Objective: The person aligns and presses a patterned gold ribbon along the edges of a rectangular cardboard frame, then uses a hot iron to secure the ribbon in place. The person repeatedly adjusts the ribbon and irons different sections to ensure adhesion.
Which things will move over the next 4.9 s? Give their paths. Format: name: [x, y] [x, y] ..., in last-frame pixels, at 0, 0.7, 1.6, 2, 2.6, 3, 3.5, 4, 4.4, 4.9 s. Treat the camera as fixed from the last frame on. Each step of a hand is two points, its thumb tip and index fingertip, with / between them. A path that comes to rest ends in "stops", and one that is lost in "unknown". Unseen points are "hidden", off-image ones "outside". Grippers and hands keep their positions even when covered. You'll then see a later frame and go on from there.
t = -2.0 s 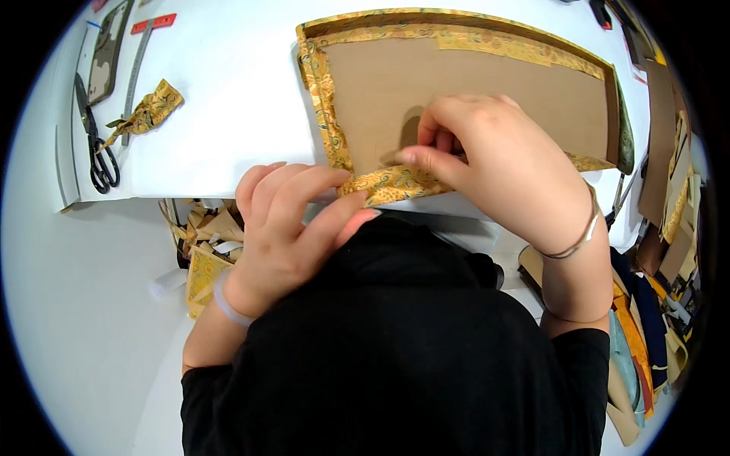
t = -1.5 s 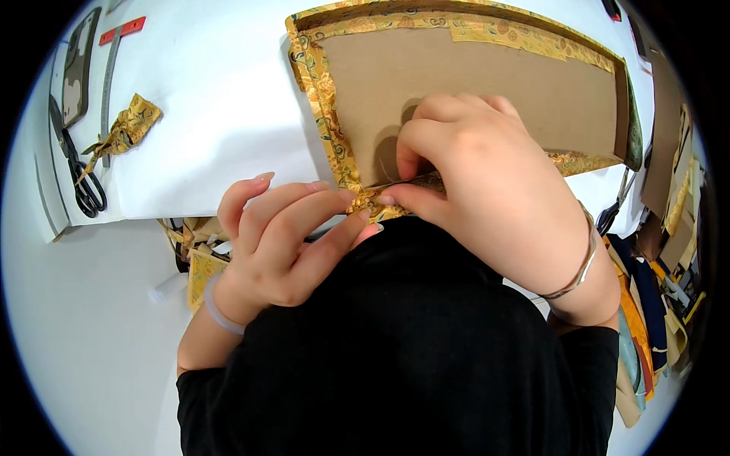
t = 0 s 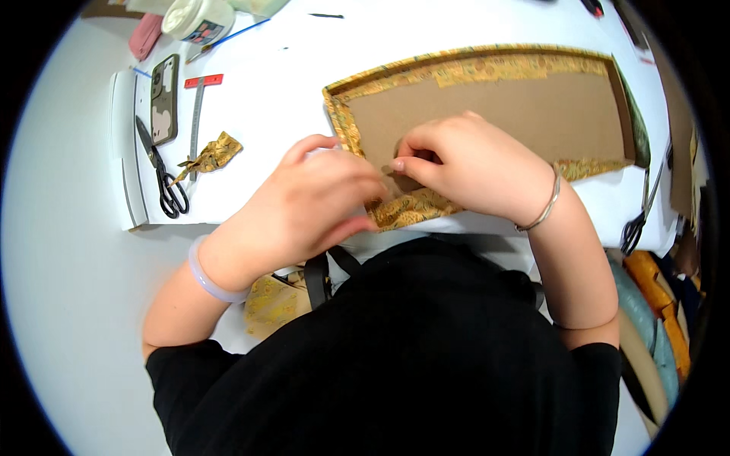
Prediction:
cardboard box lid with gold patterned fabric edging: [485, 125] [446, 132] [473, 130] [469, 127] [495, 132] [481, 133] [477, 139] [483, 143] [489, 142] [541, 131]
left hand: [356, 214]/[371, 190] [333, 125]/[326, 107] [224, 149]/[211, 148] [160, 141]/[157, 139] [393, 242]/[388, 223] [387, 229]/[387, 219] [394, 227]/[391, 217] [385, 229]/[377, 218] [385, 225]/[383, 210] [372, 225]/[377, 211]
right hand: [403, 164]/[417, 167] [360, 73]/[364, 70] [370, 64]/[374, 64] [464, 85]/[443, 48] [412, 188]/[438, 183] [414, 189]/[425, 179] [416, 186]/[426, 176] [410, 194]/[427, 179] [411, 188]/[422, 177] [395, 185]/[403, 144]

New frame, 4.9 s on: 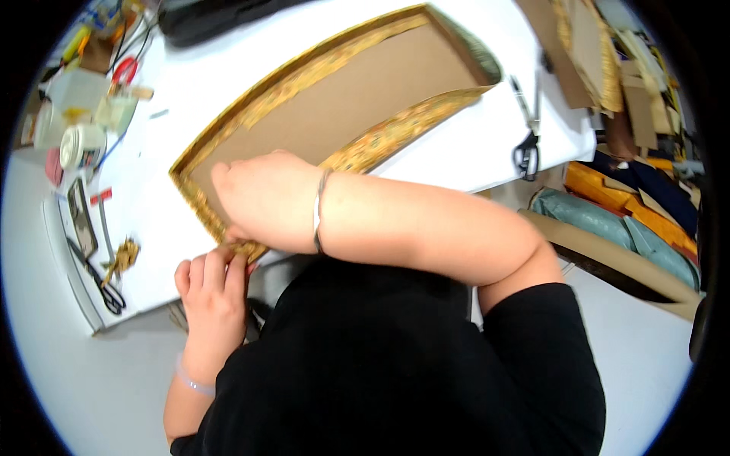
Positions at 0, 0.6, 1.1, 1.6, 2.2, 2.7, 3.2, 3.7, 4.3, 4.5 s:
cardboard box lid with gold patterned fabric edging: [336, 120] [332, 133] [328, 139] [323, 161] [325, 160] [330, 165] [325, 164] [323, 158] [315, 153] [305, 148]
left hand: [246, 269]/[240, 256] [178, 242]/[172, 234] [136, 164]/[134, 150] [345, 247]/[371, 205] [357, 250]/[371, 235] [361, 248]/[372, 231] [361, 235]/[365, 227] [363, 214]/[355, 202] [365, 216]/[352, 200] [371, 217]/[357, 195]
right hand: [238, 231]/[234, 195] [523, 129]/[490, 128] [464, 231]/[456, 196] [425, 232]/[408, 216] [414, 229]/[413, 217] [408, 230]/[407, 214] [405, 214]/[405, 202] [395, 203]/[390, 193] [395, 208]/[399, 199] [391, 213]/[399, 190]

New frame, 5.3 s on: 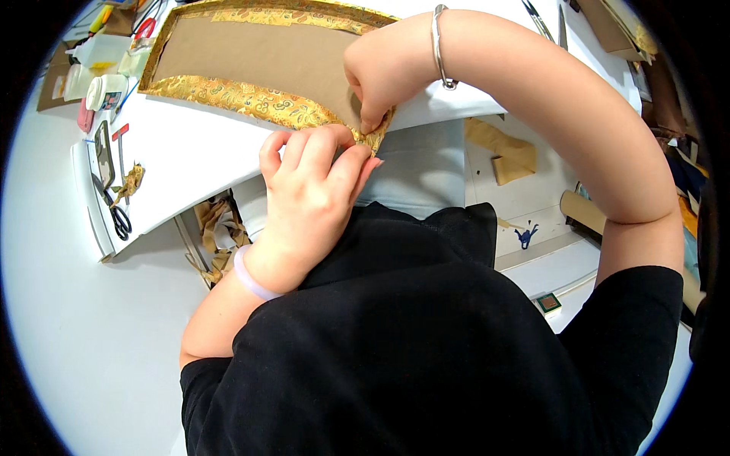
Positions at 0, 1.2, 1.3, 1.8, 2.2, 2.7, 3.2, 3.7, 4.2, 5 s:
cardboard box lid with gold patterned fabric edging: [276, 63] [426, 91] [430, 81] [358, 25] [356, 29] [359, 39] [347, 44] [346, 42] [343, 43] [350, 55]
left hand: [371, 164]/[367, 153] [346, 234]/[362, 226] [332, 217]/[349, 209] [240, 136]/[258, 128] [244, 139]/[266, 128] [242, 146]/[258, 130] [235, 146]/[254, 130] [240, 144]/[255, 129] [247, 141]/[255, 129] [249, 140]/[262, 127]
right hand: [368, 124]/[390, 97] [503, 105]/[514, 110] [501, 101]/[511, 106] [323, 72]/[346, 73] [285, 90]/[304, 95] [283, 79]/[316, 78] [291, 113]/[315, 115] [283, 114]/[297, 85] [300, 116]/[305, 95] [309, 87]/[328, 75]

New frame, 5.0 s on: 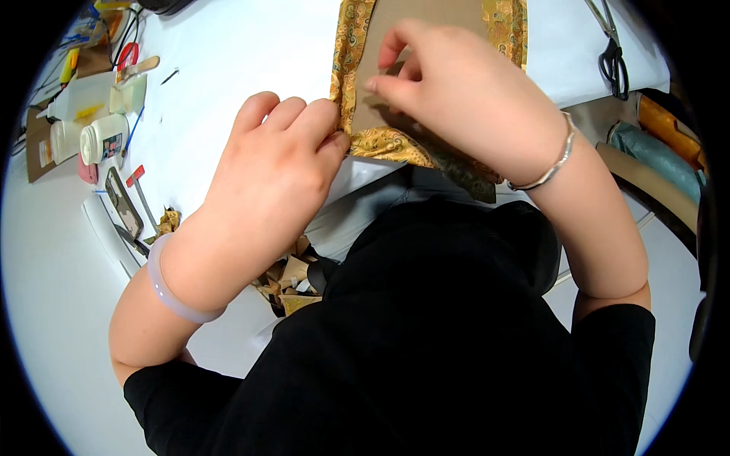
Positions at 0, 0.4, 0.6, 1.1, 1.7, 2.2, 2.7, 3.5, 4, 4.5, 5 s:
cardboard box lid with gold patterned fabric edging: [431, 46] [428, 40] [427, 39] [430, 28] [434, 25] [433, 26] [430, 33] [430, 46] [430, 40] [432, 44] [433, 46]
left hand: [320, 161]/[334, 143] [310, 170]/[330, 147] [308, 171]/[333, 146] [303, 172]/[330, 145] [310, 166]/[336, 144] [312, 165]/[336, 145] [308, 168]/[328, 143] [298, 149]/[337, 127] [307, 155]/[338, 124] [304, 165]/[328, 146] [304, 166]/[323, 147]
right hand: [385, 86]/[399, 68] [371, 83]/[374, 56] [385, 14]/[401, 7] [368, 8]/[375, 5] [351, 111]/[365, 85] [359, 114]/[369, 96] [352, 107]/[376, 68] [356, 105]/[375, 67] [353, 101]/[363, 54] [361, 121]/[383, 104] [365, 129]/[391, 125]

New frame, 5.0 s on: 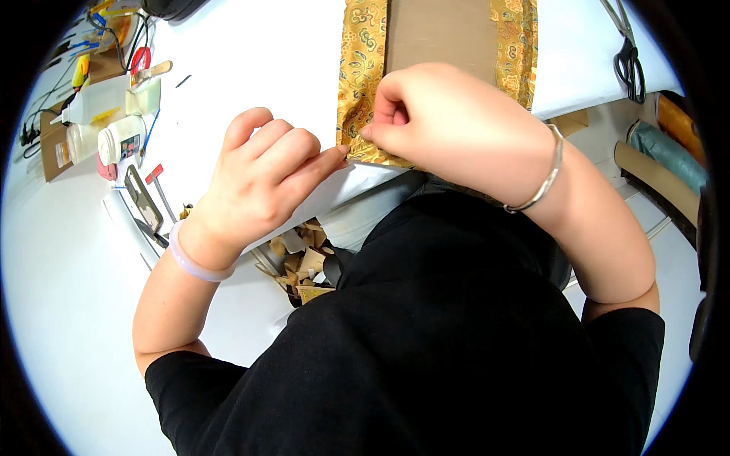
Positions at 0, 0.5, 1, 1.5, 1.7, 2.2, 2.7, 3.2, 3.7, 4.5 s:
cardboard box lid with gold patterned fabric edging: [439, 48] [436, 48] [436, 49] [434, 54] [435, 54] [438, 60] [433, 54] [430, 44] [428, 34] [437, 34]
left hand: [315, 168]/[332, 151] [326, 167]/[340, 150] [330, 171]/[338, 153] [331, 164]/[344, 148] [323, 169]/[337, 149] [326, 169]/[337, 151] [331, 164]/[336, 150] [323, 172]/[335, 153] stops
right hand: [373, 133]/[399, 128] [379, 137]/[404, 125] [379, 136]/[401, 123] [421, 121]/[437, 96] [411, 130]/[425, 104] [444, 172]/[442, 129] [431, 141]/[431, 105] [401, 119]/[406, 93] outside [358, 90]/[355, 81]

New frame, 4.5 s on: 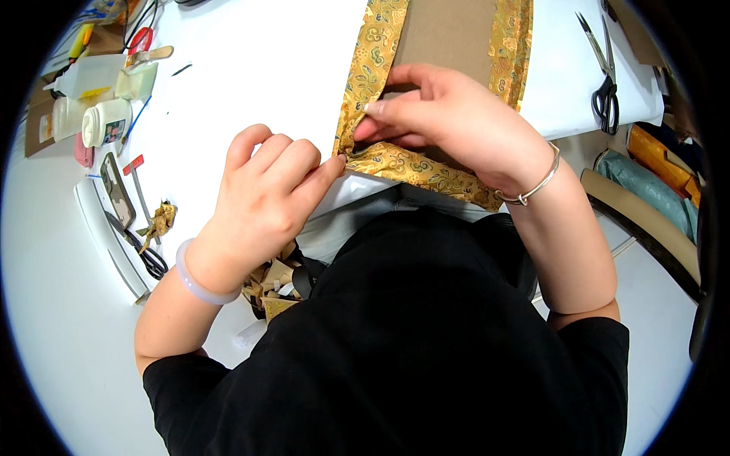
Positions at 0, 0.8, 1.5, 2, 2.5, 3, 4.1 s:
cardboard box lid with gold patterned fabric edging: [443, 63] [441, 66] [441, 60] [436, 60] [436, 66] [435, 80] [437, 76]
left hand: [318, 181]/[332, 161] [335, 134]/[364, 124] [318, 133]/[325, 127] [313, 161]/[321, 140] [311, 168]/[339, 155] [301, 165]/[334, 155] [308, 162]/[338, 151]
right hand: [366, 103]/[357, 95] [407, 131]/[406, 90] [412, 141]/[407, 118] [366, 151]/[372, 147] [377, 147]/[382, 141] [374, 148]/[372, 130] [375, 132]/[383, 110]

